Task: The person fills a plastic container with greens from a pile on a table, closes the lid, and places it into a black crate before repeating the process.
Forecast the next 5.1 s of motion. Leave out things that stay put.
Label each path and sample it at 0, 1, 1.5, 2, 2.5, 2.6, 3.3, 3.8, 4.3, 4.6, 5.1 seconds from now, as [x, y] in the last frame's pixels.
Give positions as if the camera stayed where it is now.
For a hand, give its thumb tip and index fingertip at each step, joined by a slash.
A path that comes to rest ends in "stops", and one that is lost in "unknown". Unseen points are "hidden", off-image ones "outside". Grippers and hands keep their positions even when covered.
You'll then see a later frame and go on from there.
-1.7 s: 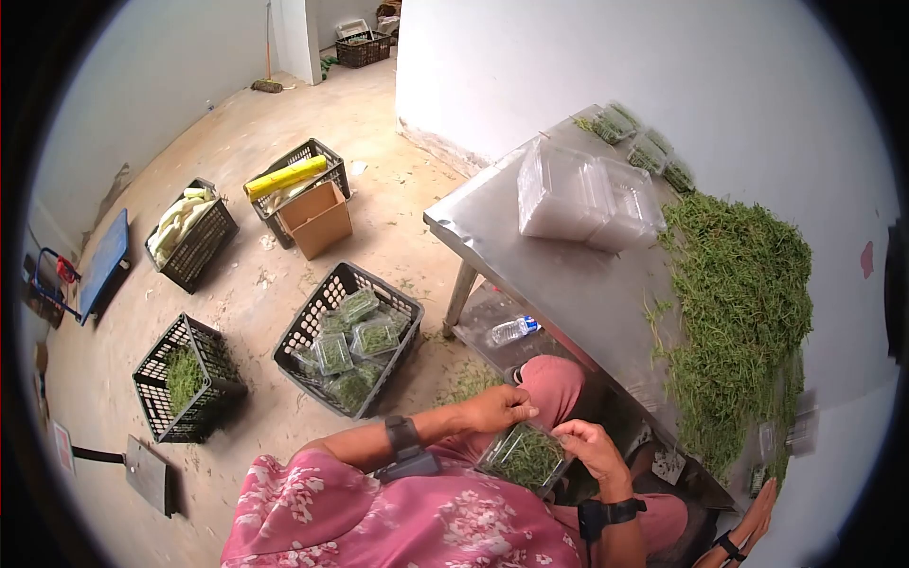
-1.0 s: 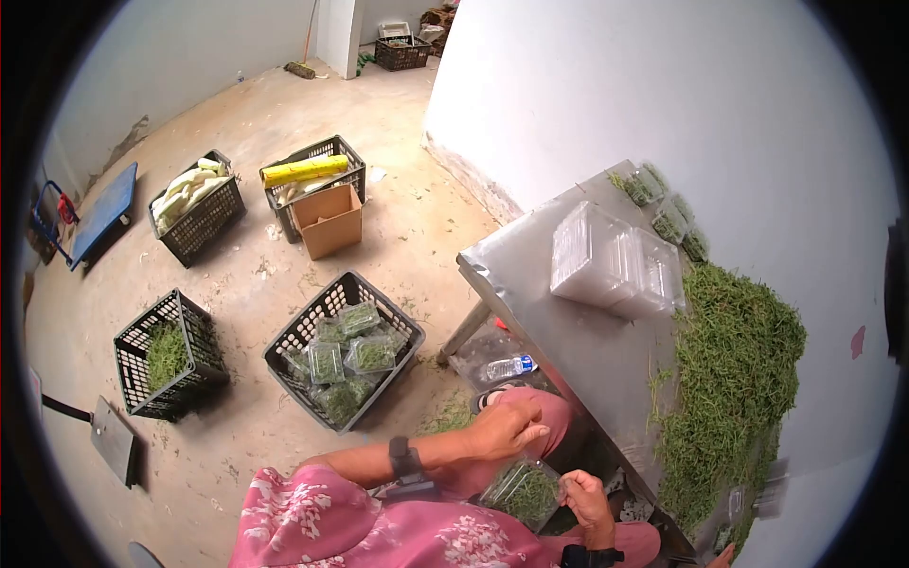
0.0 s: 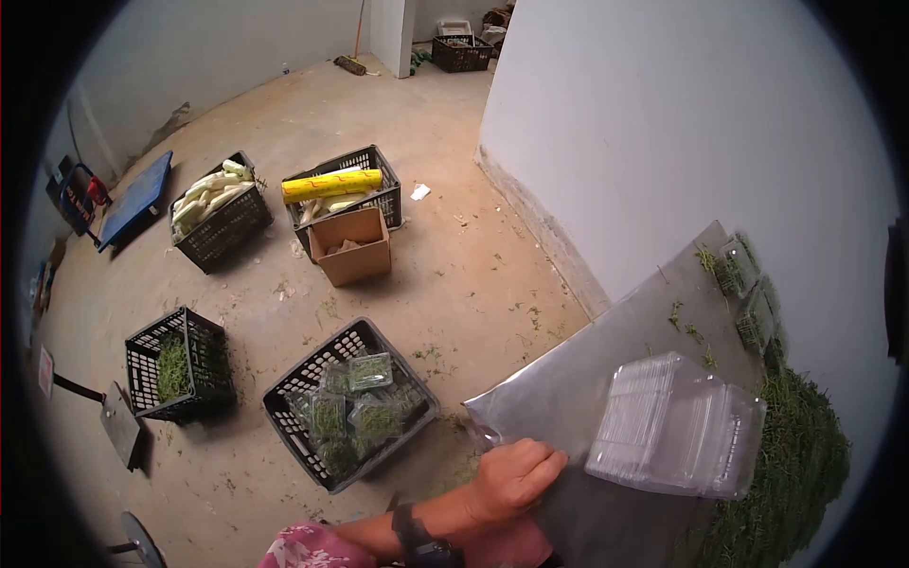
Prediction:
clear clamshell container filled with greens: hidden outside outside outside outside outside outside [319, 483] [318, 479] [316, 407] [326, 437]
left hand: [547, 472]/[562, 456] [509, 561]/[498, 558] outside outside outside outside outside [287, 462]/[289, 467] [292, 466]/[296, 469] [288, 410]/[295, 414] [308, 445]/[311, 440]

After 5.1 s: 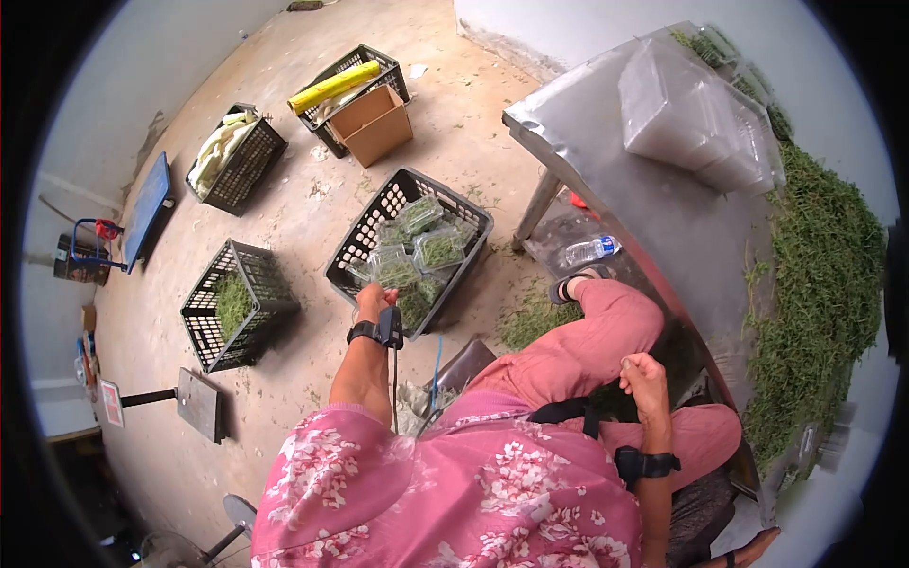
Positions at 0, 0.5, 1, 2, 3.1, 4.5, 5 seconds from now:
clear clamshell container filled with greens: [393, 266] [421, 211] [421, 211] hidden hidden hidden hidden
open clear plastic clamshell container: hidden hidden hidden [728, 122] [725, 121] [722, 102] [820, 214]
left hand: [377, 288]/[379, 284] [435, 249]/[444, 256] [575, 274]/[572, 282] [708, 237]/[704, 232] [676, 244]/[677, 225] [726, 170]/[739, 136] [708, 157]/[703, 148]
right hand: [625, 361]/[621, 363] [622, 362]/[618, 365] [624, 366]/[621, 366] [786, 348]/[783, 343] [648, 118]/[661, 125] [758, 120]/[748, 109] [883, 303]/[885, 289]

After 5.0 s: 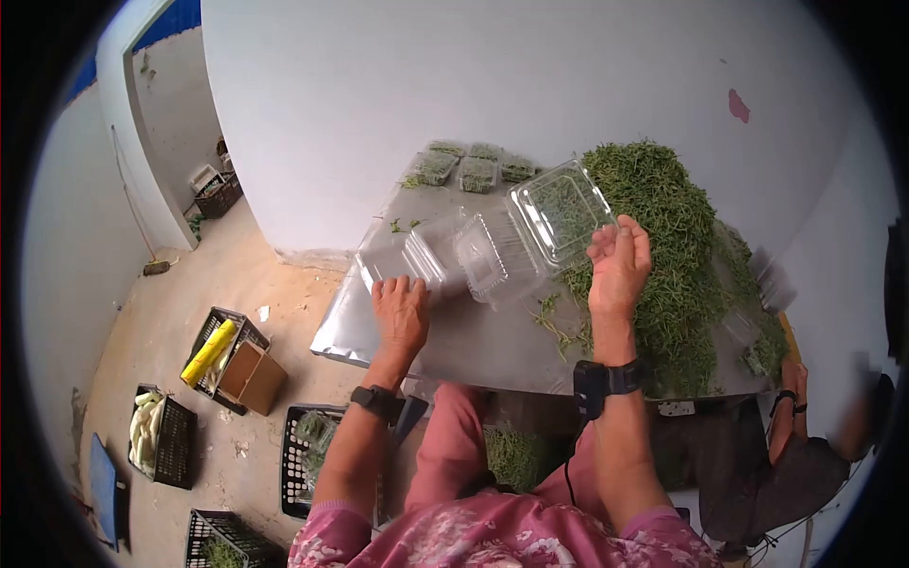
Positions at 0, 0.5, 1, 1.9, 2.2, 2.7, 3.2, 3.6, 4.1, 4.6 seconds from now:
open clear plastic clamshell container: [534, 236] [503, 319] [481, 316] stops
left hand: [425, 292]/[419, 289] [489, 369]/[470, 323] [472, 341]/[444, 322] [483, 344]/[446, 322] [479, 347]/[446, 322] [477, 351]/[450, 324] stops
right hand: [617, 227]/[611, 216] [524, 313]/[525, 302] [498, 357]/[499, 342] [670, 471]/[664, 469] [603, 509]/[595, 506] unknown

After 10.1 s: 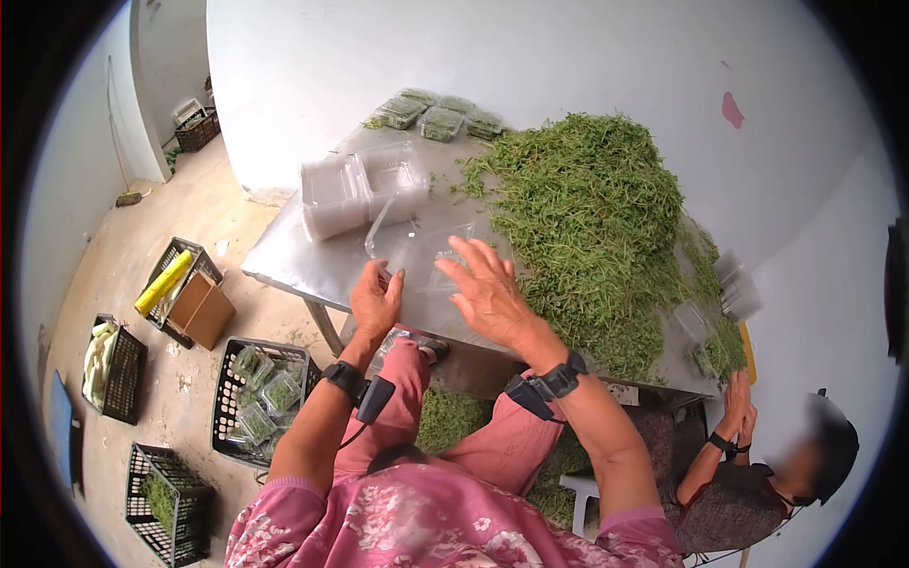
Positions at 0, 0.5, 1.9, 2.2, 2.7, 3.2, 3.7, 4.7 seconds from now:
open clear plastic clamshell container: [419, 251] [424, 258] [433, 261] stops
handful of green sprigs: hidden hidden hidden [570, 279] [560, 267] [534, 216] [442, 275] [433, 277]
left hand: [400, 274]/[385, 266] [415, 270]/[402, 269] [419, 279]/[410, 291] [420, 279]/[410, 292] [420, 280]/[409, 292] [422, 281]/[412, 292] [420, 282]/[416, 288] [414, 280]/[409, 285]
right hand: [462, 297]/[449, 263] [476, 317]/[466, 305] [579, 279]/[577, 258] [569, 292]/[567, 266] [568, 277]/[557, 263] [537, 220]/[523, 194] [476, 274]/[467, 261] [576, 298]/[557, 286]

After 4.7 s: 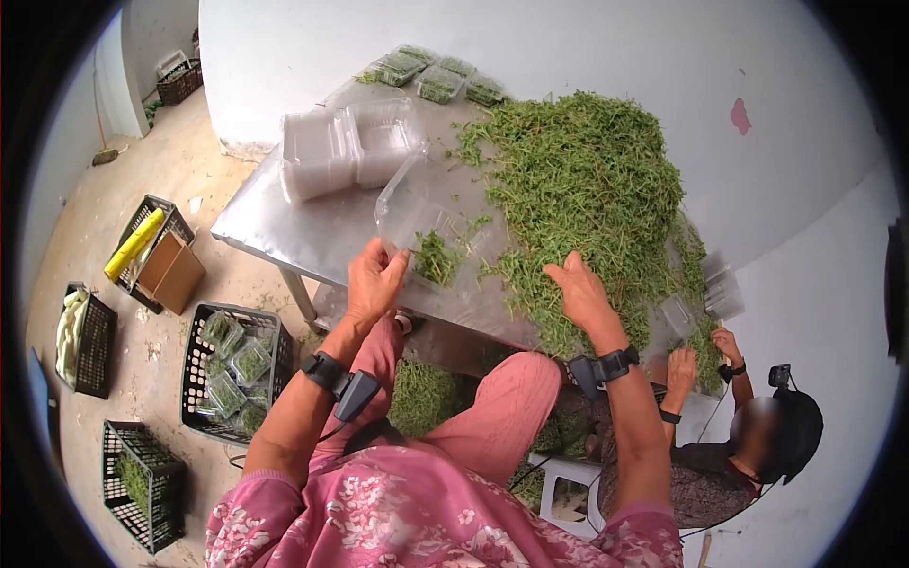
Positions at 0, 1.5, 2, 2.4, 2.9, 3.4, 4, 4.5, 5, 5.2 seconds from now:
open clear plastic clamshell container: [428, 237] [425, 226] [427, 230] [426, 226] [426, 229] [428, 229] [428, 231] [421, 228] [411, 219] [413, 220]
handful of green sprigs: [435, 258] [435, 258] [429, 256] [423, 255] [431, 250] [423, 242] stops
small bunch of green sprigs: [557, 266] [417, 256] [437, 260] [426, 259] [438, 253] [432, 246] stops
thin green sprig: hidden hidden hidden hidden hidden hidden [540, 230] [479, 221] [468, 235] [473, 232]
right hand: [573, 285]/[555, 270] [439, 269]/[420, 261] [460, 253]/[449, 251] [447, 258]/[433, 251] [452, 268]/[446, 272] [527, 254]/[536, 241] [539, 234]/[538, 223] [489, 232]/[491, 220] [484, 251]/[488, 254] [497, 239]/[502, 246]

